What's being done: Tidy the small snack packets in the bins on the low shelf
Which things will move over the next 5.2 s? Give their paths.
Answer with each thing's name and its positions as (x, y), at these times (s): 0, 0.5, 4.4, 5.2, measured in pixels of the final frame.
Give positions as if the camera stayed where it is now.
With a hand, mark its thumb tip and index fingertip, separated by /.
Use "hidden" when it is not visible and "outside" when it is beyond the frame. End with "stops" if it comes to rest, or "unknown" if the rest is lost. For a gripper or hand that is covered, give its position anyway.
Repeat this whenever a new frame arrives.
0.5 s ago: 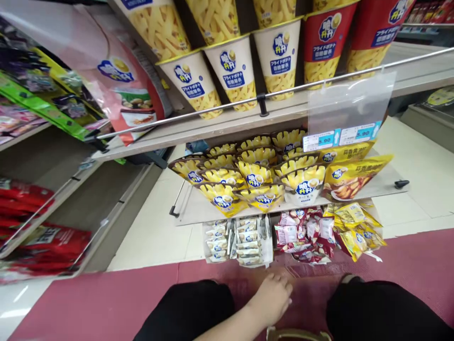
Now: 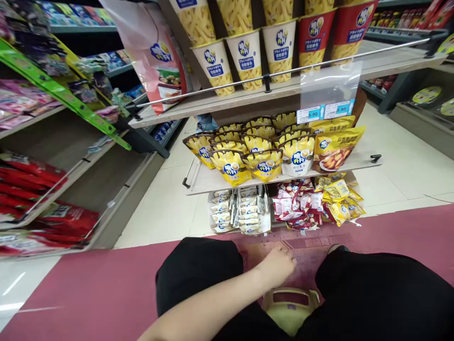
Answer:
dark red snack packet: hidden hidden (303, 197) (247, 193)
left hand: (291, 271)/(291, 266) (290, 230)/(283, 218) (303, 198)/(299, 192) (265, 195)/(261, 192)

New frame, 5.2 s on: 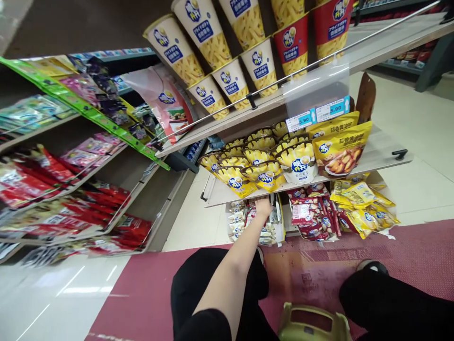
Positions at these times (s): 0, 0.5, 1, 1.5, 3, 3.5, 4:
dark red and white snack packet: hidden (311, 218) (315, 222) (325, 256) (230, 226) hidden hidden
left hand: (274, 204)/(271, 202) (306, 222)/(303, 205) (323, 229)/(312, 218) (325, 267)/(324, 249) (225, 226)/(232, 223) unknown

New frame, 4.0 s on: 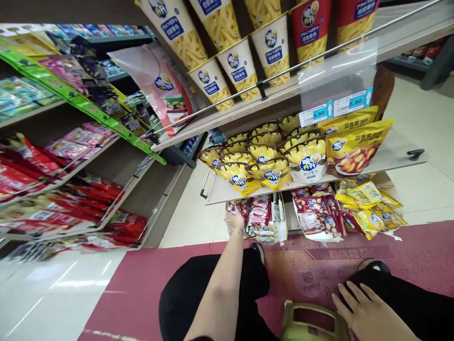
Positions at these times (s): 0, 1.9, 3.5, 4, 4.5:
small maroon snack packet: hidden (305, 205) hidden (239, 209) (239, 209)
right hand: (355, 326)/(331, 298) (345, 340)/(327, 302) (346, 334)/(327, 304) (338, 323)/(323, 304) (337, 329)/(324, 310)

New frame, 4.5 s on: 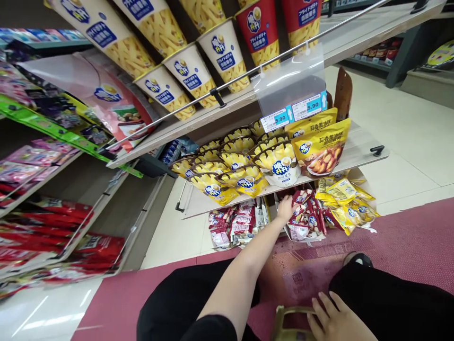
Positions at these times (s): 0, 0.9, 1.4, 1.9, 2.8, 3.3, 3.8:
small maroon snack packet: (293, 202) (216, 220) stops
left hand: (298, 205)/(293, 201) (221, 203)/(220, 207) (231, 218)/(219, 220) (294, 271)/(286, 247) (291, 281)/(288, 258) (310, 306)/(307, 281) (297, 285)/(297, 263)
right hand: (315, 335)/(304, 316) outside/(307, 310) outside/(310, 310) unknown

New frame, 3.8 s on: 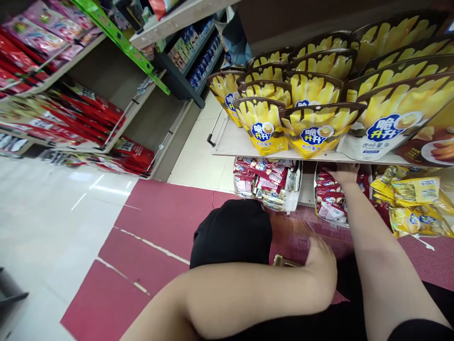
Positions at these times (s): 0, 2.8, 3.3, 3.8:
left hand: (329, 268)/(330, 246) (331, 264)/(330, 251) (332, 261)/(331, 247) (327, 255)/(327, 247)

